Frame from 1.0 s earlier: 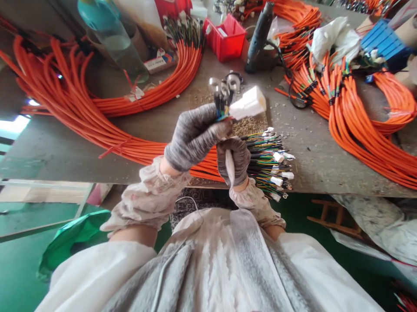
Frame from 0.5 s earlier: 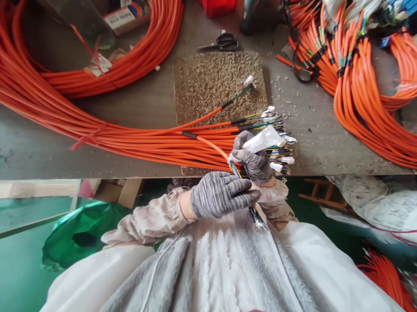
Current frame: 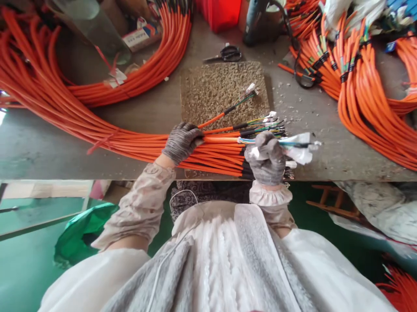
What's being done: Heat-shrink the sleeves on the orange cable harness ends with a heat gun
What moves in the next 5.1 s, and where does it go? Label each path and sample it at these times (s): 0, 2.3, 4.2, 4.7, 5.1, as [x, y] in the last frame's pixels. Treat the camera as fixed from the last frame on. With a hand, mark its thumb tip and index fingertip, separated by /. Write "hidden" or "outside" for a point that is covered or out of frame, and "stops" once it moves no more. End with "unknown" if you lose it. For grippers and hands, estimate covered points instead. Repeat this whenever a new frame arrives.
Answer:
bundle of orange cables: [140, 145] [140, 145] [140, 145] [161, 144] [178, 145]
small white squeeze tube: [290, 147] [256, 176] hidden [340, 149] [306, 121]
single orange cable with white connector: [212, 120] [162, 152] [212, 144] hidden hidden
left hand: [205, 139]/[205, 136] [195, 202]/[174, 100] [189, 142]/[186, 138] [247, 121]/[248, 112] [229, 177]/[232, 151]
right hand: [268, 141]/[253, 145] [222, 155]/[225, 151] unknown

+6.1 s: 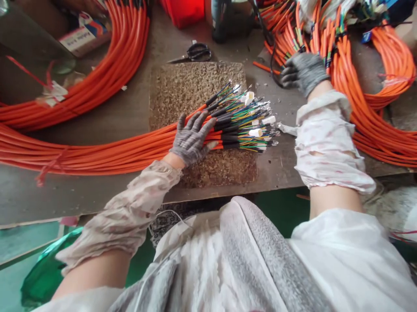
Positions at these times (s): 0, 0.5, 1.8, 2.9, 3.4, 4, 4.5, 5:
left hand: [216, 143]/[215, 122] [216, 125]/[212, 101] [220, 170]/[219, 164] [213, 165]/[213, 160] [218, 167]/[219, 164] [212, 164]/[218, 158] [215, 169]/[217, 164] [215, 170]/[217, 165]
right hand: [295, 53]/[286, 65] [238, 154]/[238, 154] [234, 170]/[233, 166] [235, 164]/[234, 158] [233, 160]/[233, 151] [232, 162]/[231, 157] [234, 128]/[232, 126] [243, 154]/[241, 151]

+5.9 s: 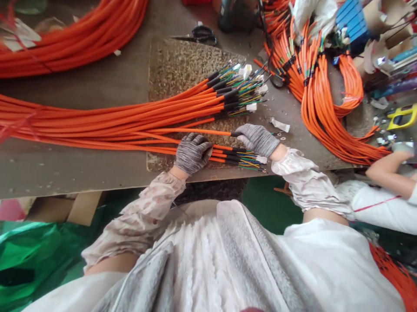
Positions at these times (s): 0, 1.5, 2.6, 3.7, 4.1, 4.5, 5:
left hand: [212, 148]/[212, 146] [211, 146]/[210, 139] [209, 144]/[210, 136] [211, 142]/[211, 133] [210, 142]/[210, 133] [210, 142]/[210, 133] [211, 135]/[210, 129]
right hand: [239, 136]/[234, 134] [227, 121]/[228, 117] [230, 104]/[228, 98] [231, 95]/[230, 89] [239, 119]/[236, 116] [239, 123]/[237, 120] [228, 112]/[226, 113]

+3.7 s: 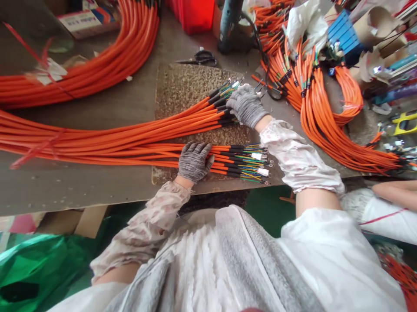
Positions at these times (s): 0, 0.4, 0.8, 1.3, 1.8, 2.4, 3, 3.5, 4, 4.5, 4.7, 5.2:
left hand: [213, 155]/[212, 146] [212, 154]/[212, 146] [212, 155]/[212, 146] [213, 148]/[212, 142] [213, 147]/[212, 141] [212, 147]/[211, 138] [212, 147]/[211, 140] [212, 147]/[212, 137] stops
right hand: [231, 110]/[230, 105] [240, 132]/[237, 129] [239, 136]/[238, 132] [229, 125]/[227, 126] [231, 126]/[229, 124] [231, 139]/[230, 137] [231, 127]/[229, 123] [227, 139]/[226, 138] [223, 108]/[220, 108] [228, 111]/[225, 107] [233, 125]/[232, 119] [231, 135]/[229, 133]

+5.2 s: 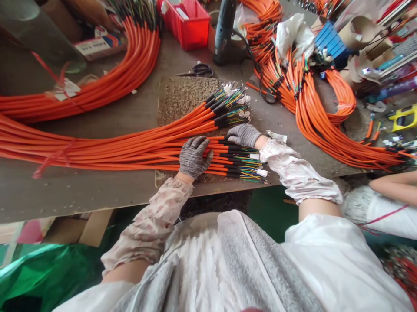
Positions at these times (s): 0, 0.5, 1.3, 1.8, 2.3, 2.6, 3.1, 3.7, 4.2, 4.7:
left hand: [211, 149]/[209, 140] [213, 151]/[210, 140] [214, 152]/[211, 137] [213, 151]/[210, 137] [213, 146]/[212, 135] [213, 144]/[212, 137] [213, 144]/[212, 137] [214, 146]/[209, 135] [214, 146]/[211, 136] [217, 140]/[213, 130]
right hand: [229, 138]/[228, 136] [224, 121]/[221, 117] [224, 128]/[223, 124] [232, 125]/[228, 125] [229, 134]/[228, 135] [221, 125]/[219, 120] [230, 127]/[226, 127] [220, 121]/[218, 116] [226, 123]/[223, 121] [223, 118]/[220, 116]

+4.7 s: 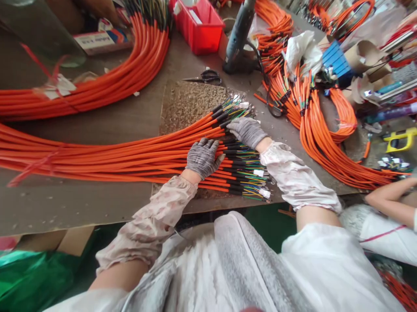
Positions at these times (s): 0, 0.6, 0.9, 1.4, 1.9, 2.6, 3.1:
right hand: [229, 130]/[226, 127] [230, 134]/[230, 129] [233, 134]/[230, 131] [230, 138]/[229, 137] [224, 121]/[221, 122] [234, 131]/[231, 128] [228, 130]/[227, 126]

